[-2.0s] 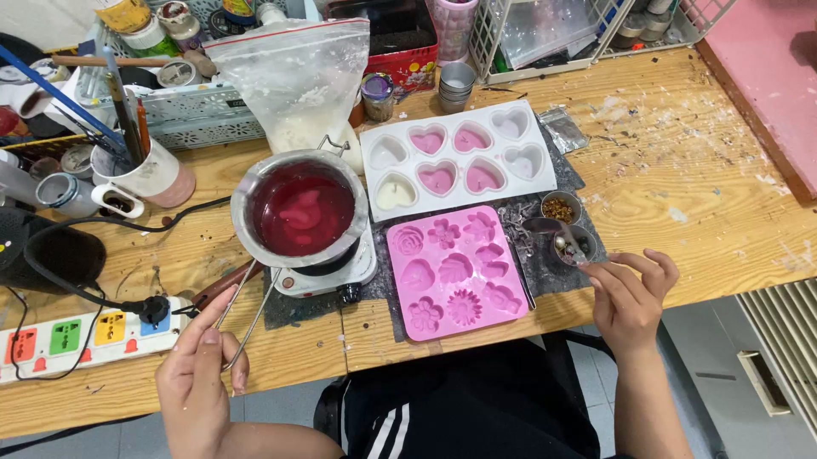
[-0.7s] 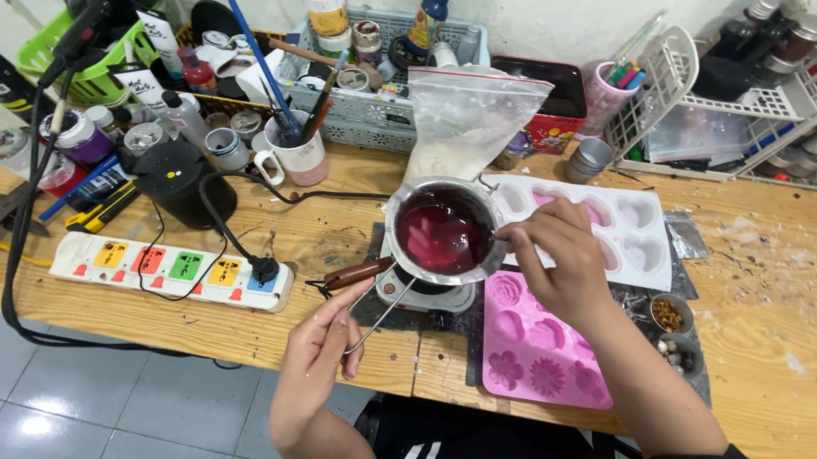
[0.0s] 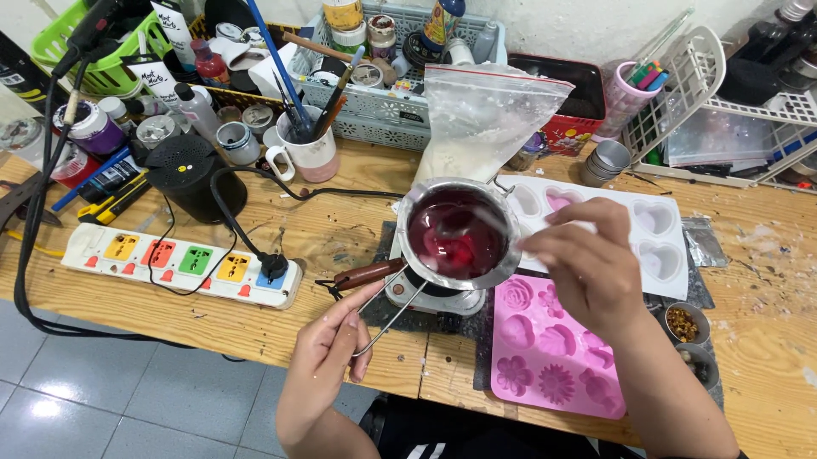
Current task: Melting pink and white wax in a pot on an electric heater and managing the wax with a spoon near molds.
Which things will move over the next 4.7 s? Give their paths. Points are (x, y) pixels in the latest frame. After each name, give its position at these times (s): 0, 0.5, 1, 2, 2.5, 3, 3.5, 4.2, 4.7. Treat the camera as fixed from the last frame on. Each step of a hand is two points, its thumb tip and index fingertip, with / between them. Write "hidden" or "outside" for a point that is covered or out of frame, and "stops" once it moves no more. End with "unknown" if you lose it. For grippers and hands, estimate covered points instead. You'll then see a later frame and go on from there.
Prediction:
metal spoon: (483, 218) (469, 241) (474, 242) (497, 236) (497, 221) (499, 234) (495, 241) (496, 231) (484, 235)
right hand: (542, 234)/(536, 234) (512, 258)/(504, 247) (515, 250)/(506, 245) (522, 231)/(514, 233) (557, 206)/(539, 210) (523, 247)/(525, 237) (533, 218)/(513, 227) (524, 246)/(526, 230) (538, 210)/(521, 215)

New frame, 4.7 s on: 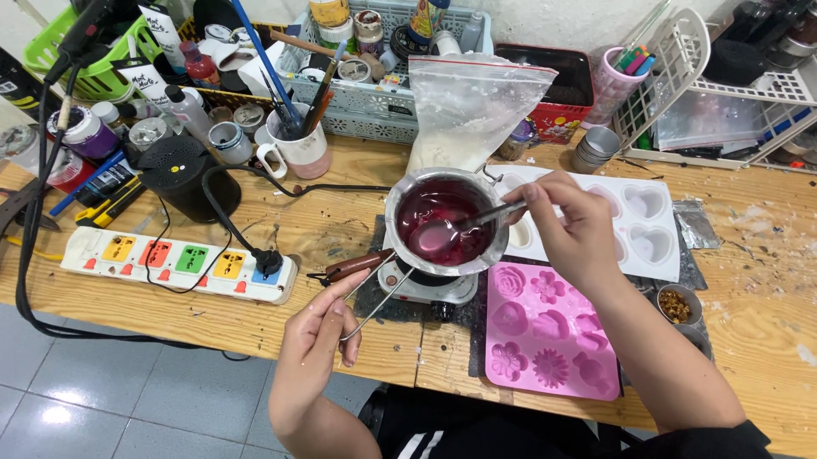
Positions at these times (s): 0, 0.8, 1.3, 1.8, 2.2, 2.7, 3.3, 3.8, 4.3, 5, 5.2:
metal spoon: (472, 222) (495, 225) stops
pink wax heart: (551, 188) (551, 188) (551, 188) (551, 188) (551, 188) (551, 188) (551, 188) (551, 188) (551, 191) (607, 211) (608, 222)
left hand: (343, 306)/(364, 274) (333, 299)/(341, 265) (313, 329)/(292, 299) (590, 308)/(575, 263) (589, 260)/(565, 222) (590, 254)/(563, 214) (591, 253)/(566, 212) (591, 253)/(566, 214) (592, 254)/(565, 218) (606, 237)/(586, 193) (603, 242)/(604, 215)
right hand: (524, 193)/(507, 199) (554, 225)/(546, 203) (662, 224)/(652, 216) (606, 208)/(605, 195) (564, 179)/(570, 175) (553, 185)/(560, 179) (564, 173)/(568, 168) (576, 186)/(563, 157) (559, 196)/(557, 192) (627, 212)/(607, 211) (625, 229)/(615, 239)

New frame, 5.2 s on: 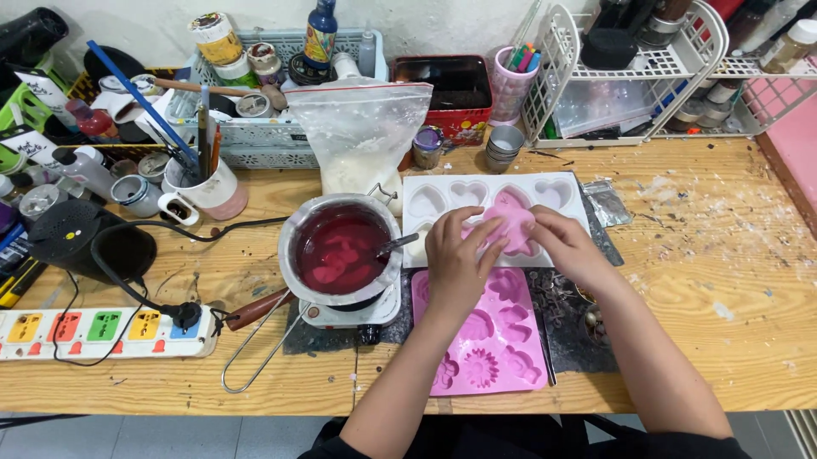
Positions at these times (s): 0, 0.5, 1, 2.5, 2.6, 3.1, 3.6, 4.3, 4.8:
pink wax heart: (508, 223) (504, 257) (521, 238) (511, 246) (513, 243) (523, 228) (350, 241) (361, 241) (346, 260)
left hand: (503, 243)/(498, 218) (508, 249)/(505, 240) (495, 239)/(499, 218) (486, 236)/(499, 256) (491, 238)/(499, 253) (450, 332)/(437, 289) (298, 270)/(301, 260) (311, 253)/(305, 255) (474, 311)/(489, 265)
right hand: (527, 226)/(523, 236) (520, 254)/(507, 254) (530, 239)/(529, 261) (546, 237)/(521, 233) (549, 233)/(525, 234) (549, 226)/(553, 206) (364, 264)/(364, 248) (377, 244)/(382, 234) (527, 152)/(533, 142)

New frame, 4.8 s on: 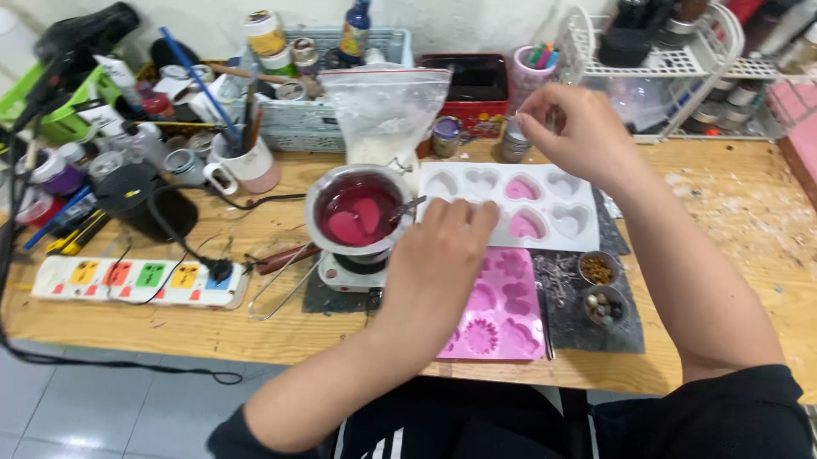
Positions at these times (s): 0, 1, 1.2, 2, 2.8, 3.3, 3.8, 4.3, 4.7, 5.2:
pink wax heart: (521, 189) (521, 189) (521, 189) (529, 188) (537, 197) (533, 219) (535, 206) (371, 206) (355, 206) (357, 218)
left hand: (464, 246)/(479, 206) (544, 235)/(528, 199) (545, 236)/(529, 197) (545, 237)/(529, 198) (513, 193)/(506, 202) (523, 198)/(524, 218) (513, 196)/(527, 214) (370, 209)/(361, 201) (326, 213)/(310, 207) (328, 217)/(321, 212)
right hand: (522, 120)/(529, 114) (524, 173)/(531, 165) (528, 168)/(529, 167) (532, 178)/(532, 173) (550, 174)/(545, 181) (546, 210)/(528, 233) (564, 202)/(536, 222) (516, 219)/(500, 197) (386, 207)/(391, 190) (371, 214)/(379, 203)

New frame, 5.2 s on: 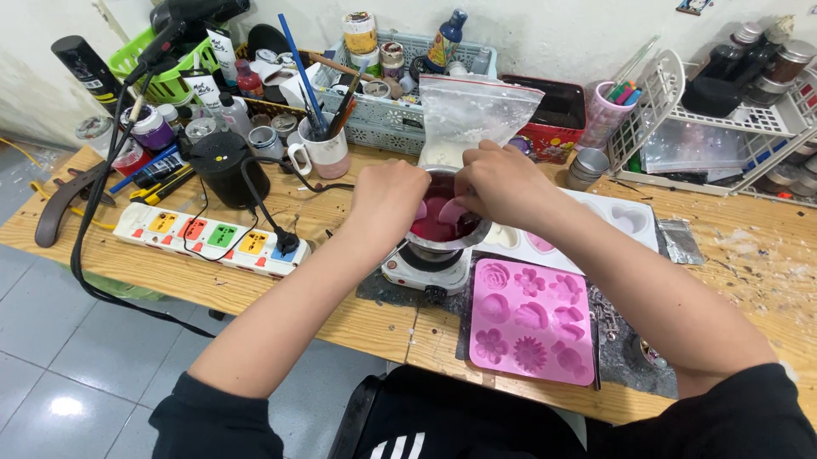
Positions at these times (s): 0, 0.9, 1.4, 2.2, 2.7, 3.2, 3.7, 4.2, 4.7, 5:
metal spoon: (485, 212) (485, 212) (485, 212) (481, 214) (474, 200) (469, 204) (466, 209) (469, 218) (453, 205) (465, 223)
left hand: (413, 205)/(408, 199) (557, 299)/(557, 274) (558, 287)/(546, 245) (372, 303)/(389, 298) (342, 263)/(362, 292) stops
right hand: (458, 208)/(467, 199) (580, 223)/(582, 215) (606, 265)/(605, 256) (498, 216)/(492, 194) (496, 208)/(494, 200) (483, 225)/(487, 212) (497, 224)/(497, 213) (498, 227)/(498, 217) (477, 226)/(471, 212) (497, 230)/(492, 223)

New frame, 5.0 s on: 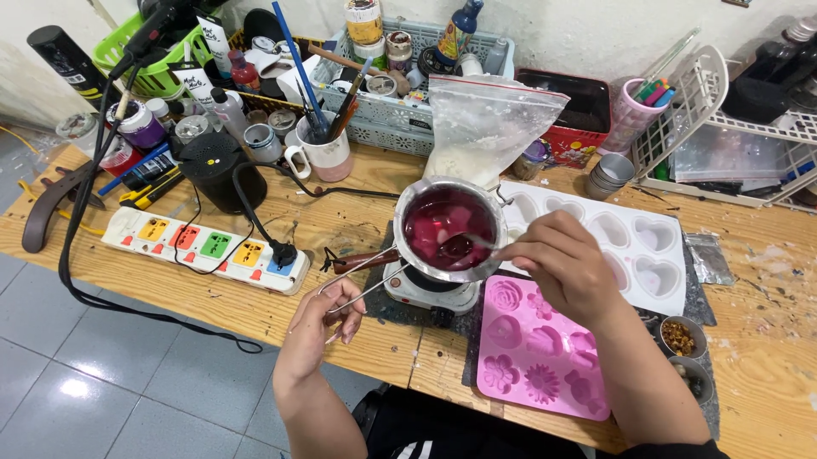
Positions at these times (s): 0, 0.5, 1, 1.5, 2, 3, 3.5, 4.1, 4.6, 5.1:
metal spoon: (474, 241) (467, 228) (482, 232) (466, 238) (477, 224) (471, 219) (470, 214) (464, 223) (480, 219) (495, 227)
right hand: (510, 257)/(505, 250) (494, 252)/(489, 238) (520, 252)/(521, 244) (503, 254)/(496, 245) (515, 255)/(517, 247) (498, 240)/(490, 230) (521, 240)/(511, 235) (493, 254)/(485, 241) (509, 241)/(501, 231) (532, 213)/(513, 218)

